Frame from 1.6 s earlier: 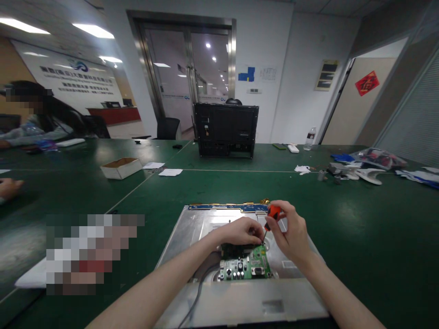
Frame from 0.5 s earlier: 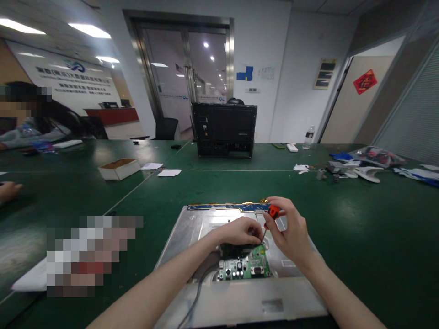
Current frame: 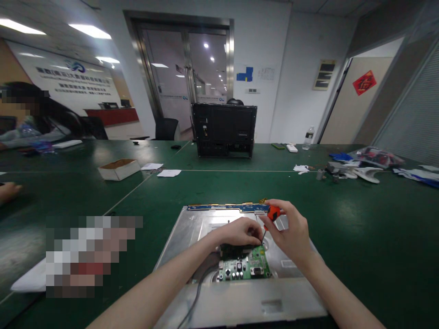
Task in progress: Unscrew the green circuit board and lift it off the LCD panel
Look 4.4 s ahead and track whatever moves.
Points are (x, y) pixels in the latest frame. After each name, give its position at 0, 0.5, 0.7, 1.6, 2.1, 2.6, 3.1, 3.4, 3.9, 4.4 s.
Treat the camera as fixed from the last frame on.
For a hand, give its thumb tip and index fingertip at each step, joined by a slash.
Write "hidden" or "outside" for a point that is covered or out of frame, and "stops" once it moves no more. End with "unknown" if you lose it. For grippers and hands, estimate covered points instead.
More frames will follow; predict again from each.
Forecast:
right hand: (264, 216)/(268, 204) (268, 215)/(266, 199) (264, 217)/(269, 203) (265, 215)/(267, 200) (268, 214)/(268, 198) (266, 213)/(268, 197) (265, 214)/(269, 197) (267, 213)/(269, 197) (267, 213)/(267, 196) (265, 215)/(265, 196)

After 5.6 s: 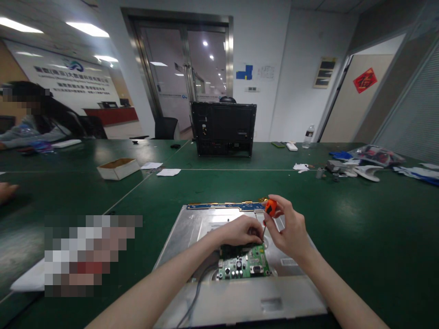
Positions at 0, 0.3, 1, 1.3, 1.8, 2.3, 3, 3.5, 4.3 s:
left hand: (261, 244)/(263, 243) (260, 244)/(262, 244) (261, 245)/(263, 244) (261, 245)/(260, 244) (262, 245)/(259, 244) (261, 244)/(262, 244) (261, 245)/(261, 243) (252, 223)/(254, 223) (227, 219)/(229, 222)

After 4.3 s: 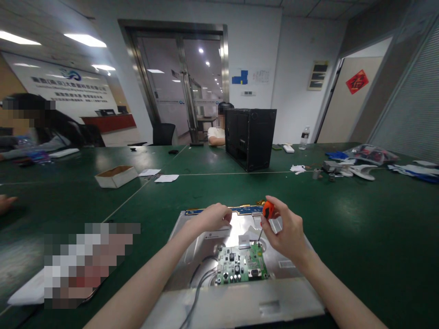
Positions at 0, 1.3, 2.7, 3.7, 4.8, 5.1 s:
orange-handled screwdriver: (267, 214) (270, 222) (276, 236) (276, 245) (274, 246) (270, 246)
left hand: (226, 223)/(228, 226) (267, 278)/(266, 277) (265, 279)/(267, 278) (265, 276)/(271, 274) (266, 281)/(270, 274) (265, 281)/(271, 275)
right hand: (265, 216)/(266, 199) (268, 223)/(269, 206) (272, 236)/(273, 221) (273, 246)/(271, 233) (267, 244)/(267, 230) (269, 250)/(262, 231)

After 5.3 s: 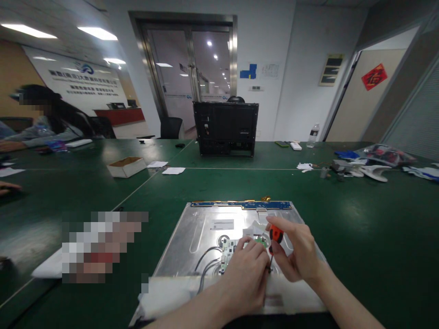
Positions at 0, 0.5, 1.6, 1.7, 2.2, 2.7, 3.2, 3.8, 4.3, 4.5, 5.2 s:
right hand: (278, 242)/(268, 224) (277, 241)/(273, 229) (276, 242)/(271, 227) (280, 242)/(271, 226) (272, 239)/(270, 226) (276, 234)/(273, 225) (284, 240)/(273, 225) (277, 237)/(272, 226) (277, 234)/(272, 223) stops

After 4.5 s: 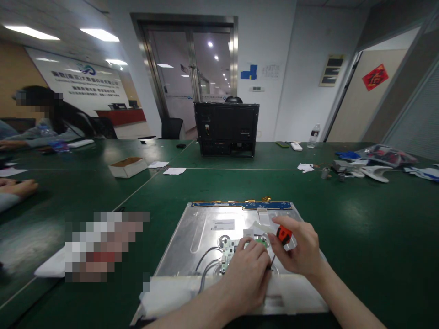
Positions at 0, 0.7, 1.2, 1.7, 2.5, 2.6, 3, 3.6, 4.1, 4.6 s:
right hand: (274, 234)/(272, 225) (275, 234)/(273, 225) (282, 238)/(272, 223) (278, 239)/(272, 226) (283, 236)/(273, 224) (283, 235)/(273, 223) (277, 240)/(274, 228) (275, 232)/(276, 229) (284, 235)/(273, 224) (279, 236)/(273, 226)

